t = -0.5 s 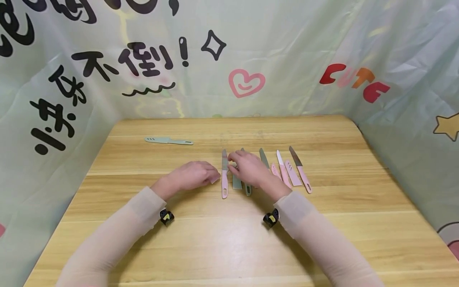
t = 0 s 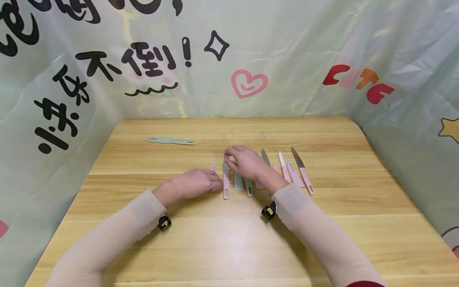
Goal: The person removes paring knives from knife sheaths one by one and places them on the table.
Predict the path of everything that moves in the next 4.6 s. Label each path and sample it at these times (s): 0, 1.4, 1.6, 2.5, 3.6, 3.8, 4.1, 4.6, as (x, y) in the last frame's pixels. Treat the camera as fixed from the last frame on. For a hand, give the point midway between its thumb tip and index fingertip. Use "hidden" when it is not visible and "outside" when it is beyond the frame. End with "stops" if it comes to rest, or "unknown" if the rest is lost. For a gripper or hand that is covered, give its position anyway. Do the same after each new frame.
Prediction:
green-handled paring knife: (174, 141) (174, 141) (174, 141) (177, 141) (180, 149) (181, 150) (184, 149) (196, 152)
green knife sheath: (160, 140) (160, 140) (160, 140) (160, 140) (167, 149) (167, 150) (170, 150) (183, 152)
left hand: (222, 188) (198, 170) (193, 166) (174, 149) (176, 149) (176, 151) (180, 150) (193, 152)
right hand: (228, 159) (196, 145) (195, 144) (191, 145) (197, 150) (197, 150) (199, 148) (205, 149)

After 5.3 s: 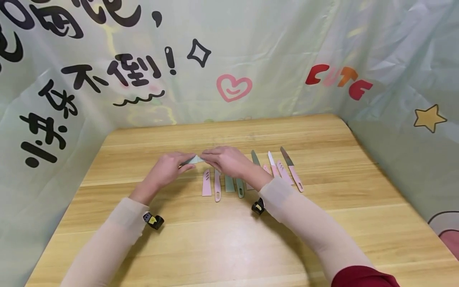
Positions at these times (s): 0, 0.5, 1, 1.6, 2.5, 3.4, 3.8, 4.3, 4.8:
green-handled paring knife: (200, 159) (207, 163) (213, 167) (213, 169) (214, 170) (216, 170) stops
green knife sheath: (188, 161) (196, 166) (201, 169) stops
left hand: (198, 161) (207, 166) (209, 172) stops
right hand: (206, 159) (214, 165) (220, 169) (220, 172) (222, 174) (224, 173) (225, 173) stops

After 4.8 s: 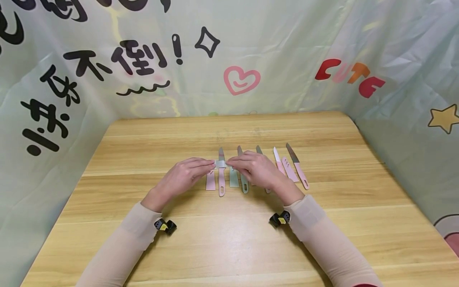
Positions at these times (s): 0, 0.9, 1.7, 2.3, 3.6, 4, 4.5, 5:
green-handled paring knife: (226, 164) (227, 163) (228, 162) (229, 161) (233, 155) (235, 153) (238, 151) (234, 150)
green knife sheath: (204, 166) (202, 164) (201, 163) (199, 163) (195, 160) (192, 159) (190, 157) (188, 156)
left hand: (214, 171) (212, 170) (211, 169) (209, 168) (204, 164) (202, 162) (200, 161) (197, 160)
right hand: (233, 166) (235, 165) (236, 164) (237, 163) (244, 158) (247, 156) (248, 154) (241, 154)

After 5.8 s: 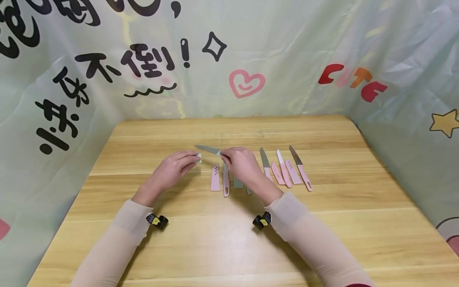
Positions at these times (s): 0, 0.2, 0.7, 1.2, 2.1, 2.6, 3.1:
green-handled paring knife: (218, 152) (215, 155) (213, 157) (210, 165) (204, 173) stops
green knife sheath: (191, 159) (190, 161) (188, 163) (188, 164) (185, 169) (185, 170) (189, 175)
left hand: (201, 163) (199, 164) (196, 166) (196, 168) (193, 169) (192, 169) (195, 174)
right hand: (224, 155) (221, 157) (218, 158) (214, 165) (205, 171) (207, 164) (216, 161)

